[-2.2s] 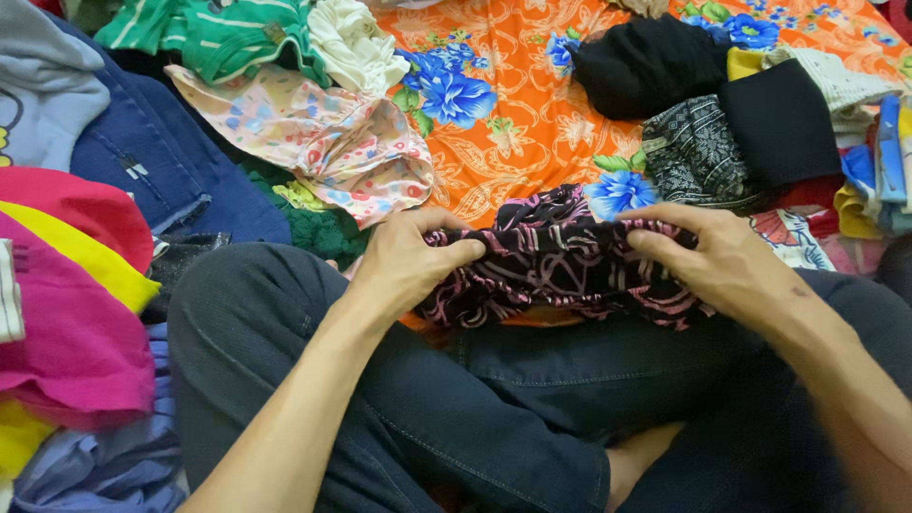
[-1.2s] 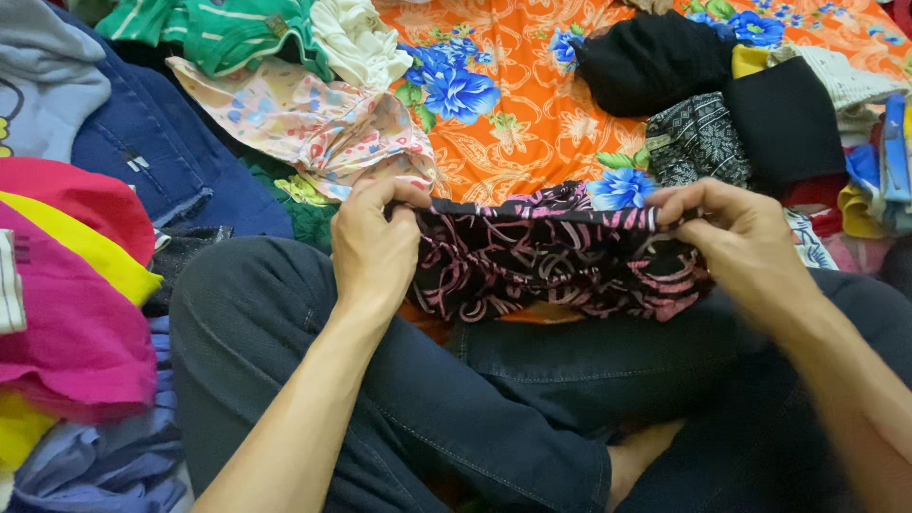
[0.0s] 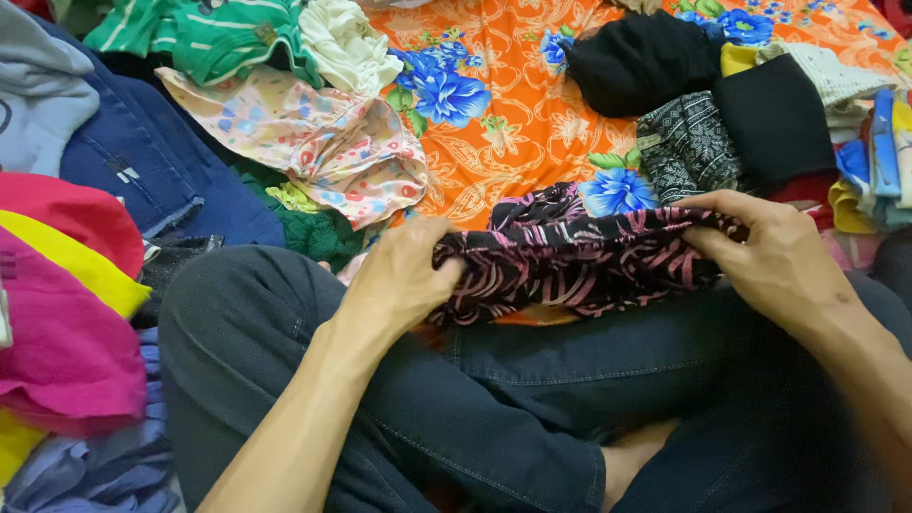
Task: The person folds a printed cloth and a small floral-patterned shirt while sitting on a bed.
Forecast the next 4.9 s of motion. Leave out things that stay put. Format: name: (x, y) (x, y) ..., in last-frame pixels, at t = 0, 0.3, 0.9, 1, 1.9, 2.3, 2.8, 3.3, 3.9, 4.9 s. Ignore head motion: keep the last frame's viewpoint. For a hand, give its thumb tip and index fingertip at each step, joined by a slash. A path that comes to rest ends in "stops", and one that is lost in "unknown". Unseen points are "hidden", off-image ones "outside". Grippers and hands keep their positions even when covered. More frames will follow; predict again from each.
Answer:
black cloth with pink swirl print: (573, 259) (573, 262) (581, 253) (586, 251) (570, 228) (575, 234) (598, 231) (567, 217) (551, 212) (533, 171)
left hand: (458, 264)/(451, 258) (462, 248)/(463, 242) (421, 242)/(446, 244) (430, 243)/(465, 249) (444, 168)/(435, 150) (445, 187)/(408, 226) (599, 152)/(562, 175) (565, 174)/(572, 201) (498, 149)/(520, 160) (474, 100)/(487, 141)
right hand: (691, 241)/(677, 218) (682, 255)/(662, 226) (703, 205)/(685, 196) (719, 198)/(695, 199) (705, 135)/(712, 170) (695, 147)/(718, 185) (616, 160)/(642, 180) (584, 186)/(572, 206) (560, 237)/(580, 195) (544, 264)/(571, 261)

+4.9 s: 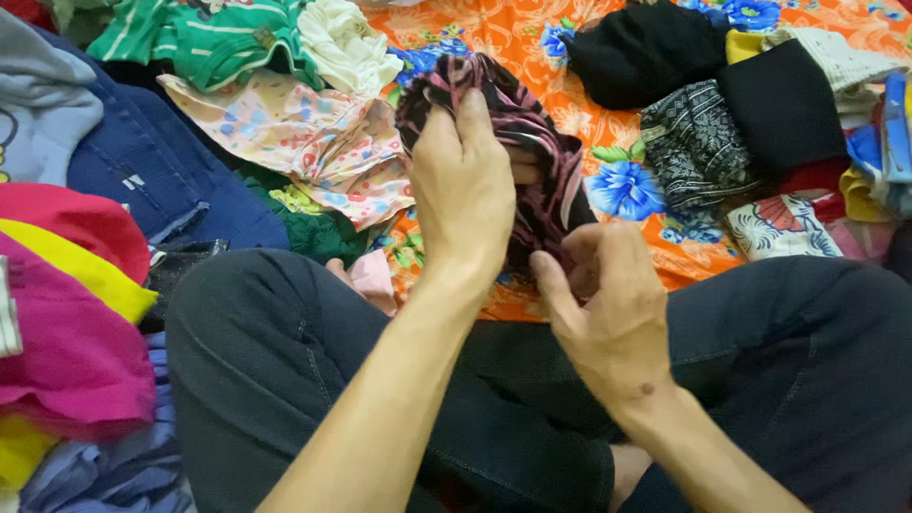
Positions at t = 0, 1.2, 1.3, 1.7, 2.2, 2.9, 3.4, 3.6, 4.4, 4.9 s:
black cloth with pink swirl print: (530, 171) (559, 227) (558, 231) (564, 223) (585, 228) (518, 220) (500, 206) (504, 196) (512, 154) (521, 208)
left hand: (468, 101)/(483, 142) (393, 197)/(410, 185) (392, 206)/(407, 200) (422, 216)/(409, 237) (449, 209)/(444, 177) (347, 191)/(353, 189) (298, 155)/(314, 152) (308, 164)/(320, 169) (286, 197)/(304, 169) (343, 179)/(351, 184)
right hand: (544, 264)/(571, 261) (568, 320)/(554, 287) (562, 319)/(549, 306) (504, 256)/(498, 240) (529, 194)/(501, 222) (646, 231)/(648, 236) (506, 205)/(463, 219) (569, 178)/(553, 192) (688, 68)/(687, 66) (622, 220)/(651, 213)

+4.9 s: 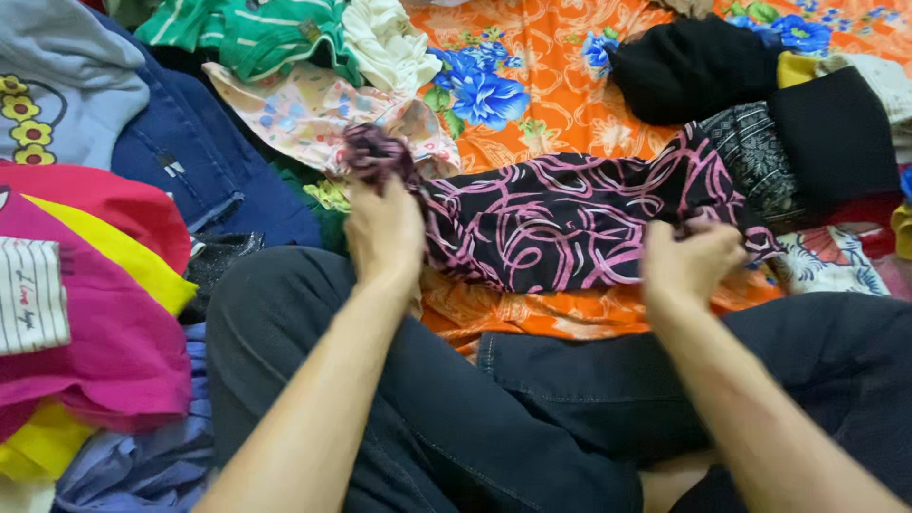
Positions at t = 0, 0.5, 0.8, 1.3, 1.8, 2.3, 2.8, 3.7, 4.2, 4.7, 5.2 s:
black cloth with pink swirl print: (563, 221) (591, 208) (596, 210) (603, 217) (603, 216) (589, 210) (605, 221) (556, 218) (539, 215) (553, 217) hidden
left hand: (386, 180)/(390, 185) (496, 271)/(495, 202) (458, 201)/(445, 202) (483, 281)/(456, 272) (496, 290)/(479, 280) (491, 299)/(474, 287) (475, 252)/(449, 262) (404, 225)/(360, 193) (595, 267)/(589, 248) (547, 276)/(549, 267) (473, 223)/(447, 218)
right hand: (665, 240)/(696, 234) (456, 194)/(479, 197) (505, 223)/(517, 218) (492, 225)/(481, 221) (451, 220)/(455, 202) (442, 192)/(445, 186) (500, 190)/(504, 186) (661, 216)/(650, 239) (645, 204)/(626, 220) (771, 151)/(751, 142) unknown

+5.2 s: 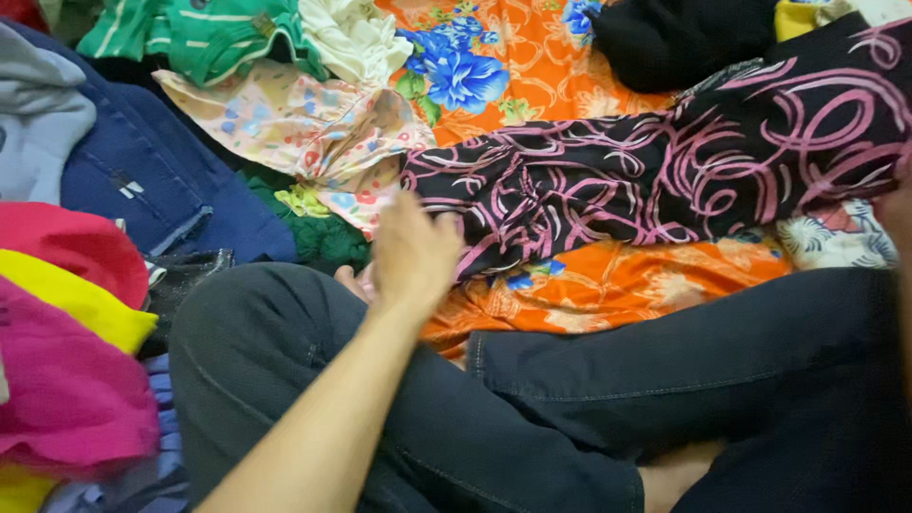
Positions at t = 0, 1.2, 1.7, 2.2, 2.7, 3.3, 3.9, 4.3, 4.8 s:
black cloth with pink swirl print: hidden (602, 200) (550, 209) (481, 222) (478, 219) (471, 202) (514, 202) (522, 209) (506, 219)
left hand: (450, 224)/(425, 219) (401, 216)/(332, 186) (498, 205)/(482, 199) (511, 246)/(503, 239) (509, 250)/(505, 245) (546, 154)/(553, 159) (638, 113)/(636, 121) (594, 157)/(587, 157) (590, 201)/(585, 197)

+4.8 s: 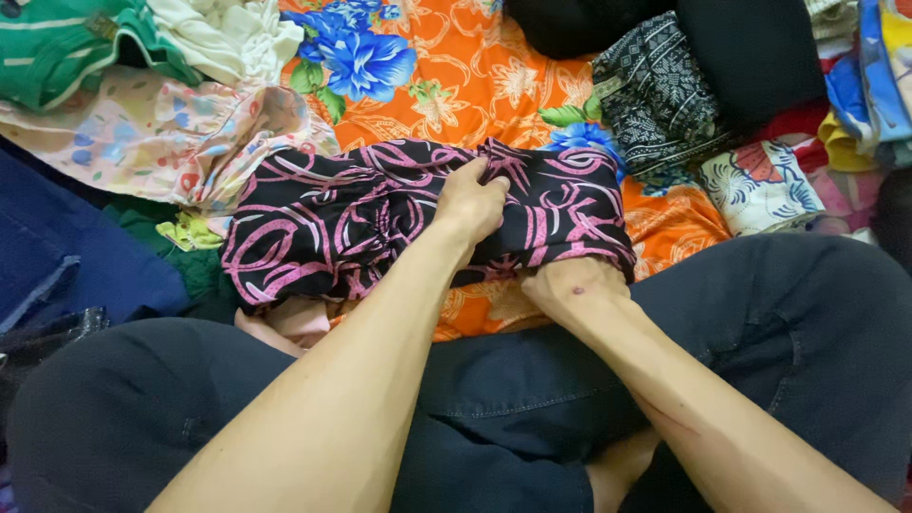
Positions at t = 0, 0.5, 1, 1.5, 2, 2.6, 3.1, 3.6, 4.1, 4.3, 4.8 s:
left hand: (511, 188)/(507, 182) (503, 223)/(458, 192) (534, 278)/(515, 247) (538, 295)/(519, 258) (631, 293)/(625, 243) (619, 294)/(622, 268) (625, 275)/(628, 277) (623, 302)/(592, 279) (594, 242)/(544, 264) (586, 238)/(578, 266) (629, 289)/(608, 287)
right hand: (525, 278)/(552, 276) (573, 227)/(580, 229) (577, 234)/(625, 221) (567, 248)/(590, 233) (592, 230)/(597, 241) (588, 241)/(601, 251) (618, 253)/(621, 251) (581, 201)/(602, 209) (599, 188)/(610, 200) stops

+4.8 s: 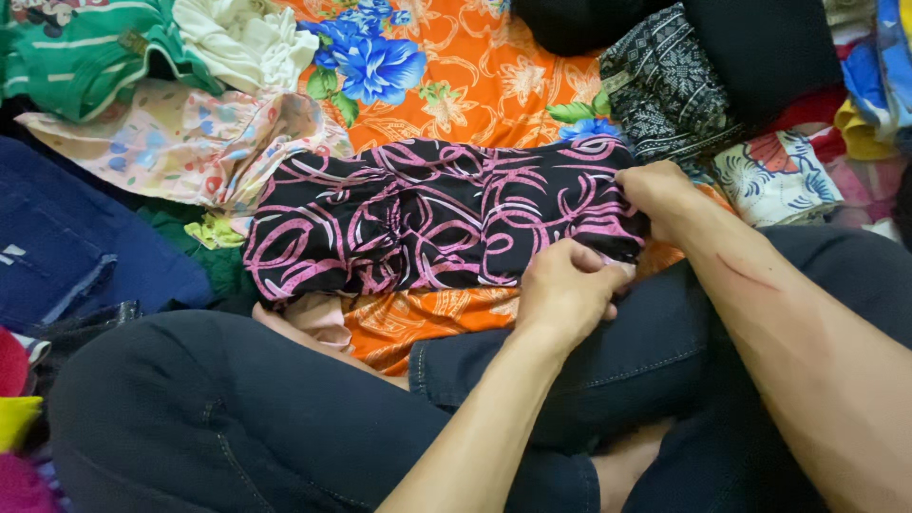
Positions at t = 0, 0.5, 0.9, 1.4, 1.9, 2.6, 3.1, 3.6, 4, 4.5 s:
black cloth with pink swirl print: (442, 217) (438, 218) (442, 218) (482, 217) (439, 222) stops
left hand: (629, 278)/(609, 277) (599, 279)/(597, 255) (598, 273)/(582, 253) (648, 170)/(633, 179) (495, 186)/(493, 192) (511, 284)/(485, 260) (504, 247)/(473, 242) (487, 267)/(455, 240) (548, 272)/(533, 237) (559, 298)/(549, 243)
right hand: (606, 184)/(622, 194) (605, 193)/(624, 189) (601, 190)/(631, 195) (623, 153)/(647, 136) (522, 185)/(516, 168) (548, 280)/(561, 264) (553, 286)/(566, 257) (576, 264)/(590, 246) (556, 285)/(574, 259) (546, 210)/(548, 194)

